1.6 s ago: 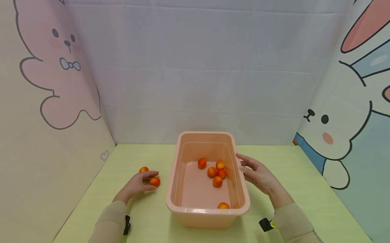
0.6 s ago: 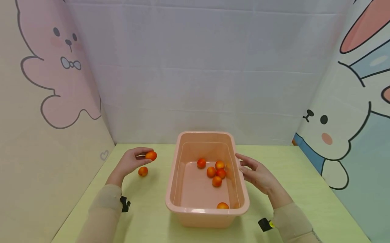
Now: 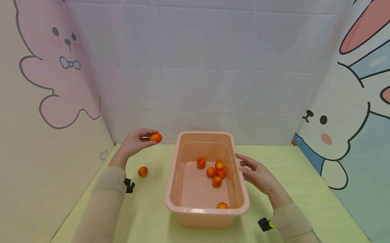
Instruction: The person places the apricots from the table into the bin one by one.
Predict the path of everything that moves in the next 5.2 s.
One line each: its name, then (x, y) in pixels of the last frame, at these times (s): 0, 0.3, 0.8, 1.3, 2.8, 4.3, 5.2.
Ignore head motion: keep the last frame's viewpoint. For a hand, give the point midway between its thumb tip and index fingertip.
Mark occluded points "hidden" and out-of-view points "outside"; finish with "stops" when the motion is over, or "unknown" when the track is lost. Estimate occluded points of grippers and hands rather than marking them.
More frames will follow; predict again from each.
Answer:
orange-red apricot: (156, 138) (164, 128) (184, 117) (205, 124) (190, 188) stops
left hand: (156, 138) (164, 128) (184, 117) (205, 123) (208, 155) (172, 140) (156, 149)

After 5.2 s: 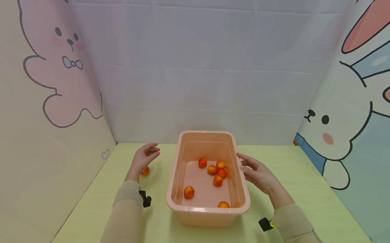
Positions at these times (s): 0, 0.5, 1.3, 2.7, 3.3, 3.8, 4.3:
orange-red apricot: (145, 171) (145, 171) (145, 171) (151, 163) (160, 144) (174, 123) (203, 102)
left hand: (158, 148) (152, 153) (145, 161) (151, 163) (162, 144) (176, 123) (205, 105)

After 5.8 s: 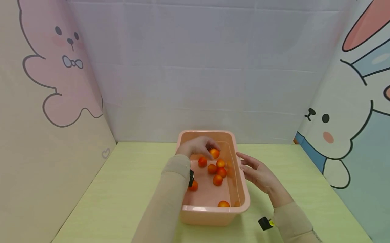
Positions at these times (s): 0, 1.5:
orange-red apricot: (215, 153) (197, 191)
left hand: (216, 155) (220, 134)

